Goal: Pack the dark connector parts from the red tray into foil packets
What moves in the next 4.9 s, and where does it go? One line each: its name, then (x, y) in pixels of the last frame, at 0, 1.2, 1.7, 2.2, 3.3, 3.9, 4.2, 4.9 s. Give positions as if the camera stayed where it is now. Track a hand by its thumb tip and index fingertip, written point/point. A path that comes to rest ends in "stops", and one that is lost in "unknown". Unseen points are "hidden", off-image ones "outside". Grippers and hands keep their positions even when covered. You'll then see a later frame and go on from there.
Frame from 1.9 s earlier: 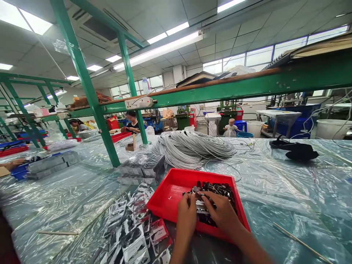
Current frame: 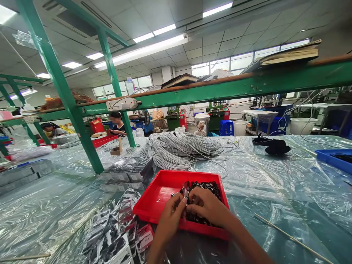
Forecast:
silver foil packet: (185, 197) (149, 184) hidden hidden hidden hidden hidden hidden
thin wooden stick: (291, 238) (291, 238) (327, 261) outside outside outside outside outside
left hand: (187, 199)/(186, 209) (144, 193)/(148, 200) (146, 191)/(149, 191) (165, 190)/(166, 190) outside outside outside outside
right hand: (187, 208)/(191, 205) (203, 187)/(199, 182) (276, 237)/(267, 227) outside (252, 262)/outside outside outside outside

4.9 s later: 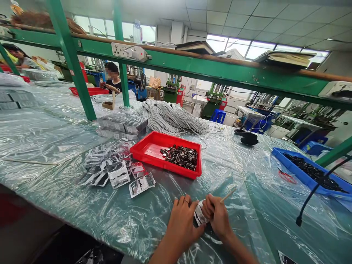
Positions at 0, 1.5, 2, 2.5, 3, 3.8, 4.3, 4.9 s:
silver foil packet: (200, 214) (202, 202) (177, 157) (170, 156) (171, 157) (175, 147) (169, 150) (171, 154)
thin wooden stick: (225, 198) (235, 196) hidden hidden hidden hidden hidden hidden
left hand: (204, 225)/(199, 203) (203, 214)/(199, 196) (177, 148)/(177, 152) (173, 144)/(172, 149) (174, 146)/(172, 152) (172, 144)/(174, 149) (171, 143)/(169, 149) (173, 147)/(172, 152)
right hand: (207, 193)/(212, 211) (225, 193)/(229, 198) (181, 148)/(179, 157) (172, 147)/(172, 149) (177, 148)/(176, 151) (178, 144)/(178, 149) (175, 146)/(176, 144) (176, 148)/(174, 150)

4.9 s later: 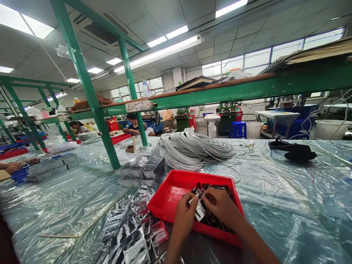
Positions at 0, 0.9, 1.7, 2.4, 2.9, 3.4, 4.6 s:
silver foil packet: (198, 208) (200, 189) (164, 179) (161, 182) hidden hidden hidden
left hand: (198, 196)/(198, 203) (194, 195)/(197, 201) (167, 186)/(168, 191) (167, 186)/(165, 185) (201, 194)/(198, 190) outside outside
right hand: (202, 197)/(201, 201) (202, 192)/(203, 201) (212, 187)/(211, 192) outside unknown

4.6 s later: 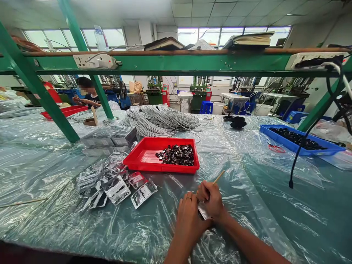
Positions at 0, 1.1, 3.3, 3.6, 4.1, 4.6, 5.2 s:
silver foil packet: (204, 210) (207, 209) (169, 157) (170, 144) (172, 147) (172, 148) (174, 151)
thin wooden stick: (216, 180) (220, 175) hidden hidden (218, 157) stops
left hand: (210, 220)/(200, 198) (211, 220)/(203, 201) (165, 151)/(168, 154) (169, 136)/(170, 140) (175, 137)/(173, 143) (175, 138)/(173, 144) (173, 141)/(172, 145)
right hand: (204, 181)/(209, 199) (205, 178)/(212, 194) (175, 151)/(173, 150) (175, 137)/(174, 145) (173, 141)/(174, 143) (176, 142)/(175, 146) (177, 144)/(176, 149)

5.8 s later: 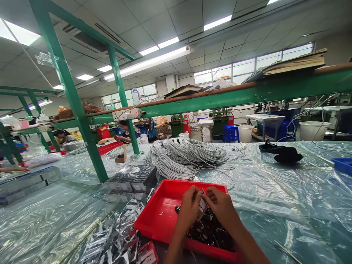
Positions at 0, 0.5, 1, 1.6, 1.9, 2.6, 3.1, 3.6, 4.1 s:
silver foil packet: (202, 204) (204, 205) (195, 200) (201, 195) (202, 198) (199, 206) (203, 194) (201, 193) (199, 191)
left hand: (201, 190)/(202, 198) (204, 191)/(204, 199) (194, 185)/(194, 194) (198, 191)/(200, 198) (200, 192)/(198, 202) (198, 193)/(196, 203) (199, 193)/(199, 202) (198, 192)/(198, 200) (201, 193)/(200, 202)
right hand: (204, 193)/(204, 195) (206, 194)/(201, 192) (209, 191)/(207, 187) (203, 190)/(205, 199) (205, 190)/(200, 201) (204, 198)/(203, 203) (202, 192)/(205, 201) (203, 190)/(202, 205) (201, 195)/(203, 199)

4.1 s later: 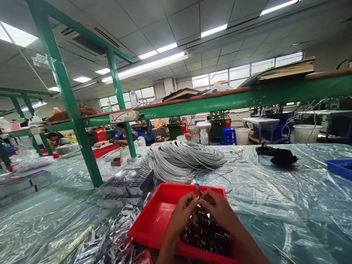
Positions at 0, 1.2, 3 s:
silver foil packet: (198, 195) (131, 256) hidden
pile of filled foil packets: (110, 238) (110, 238) (104, 259)
left hand: (200, 197)/(199, 206) outside (109, 242)/(112, 225)
right hand: (200, 199)/(202, 203) outside/(166, 263) (114, 253)/(130, 224)

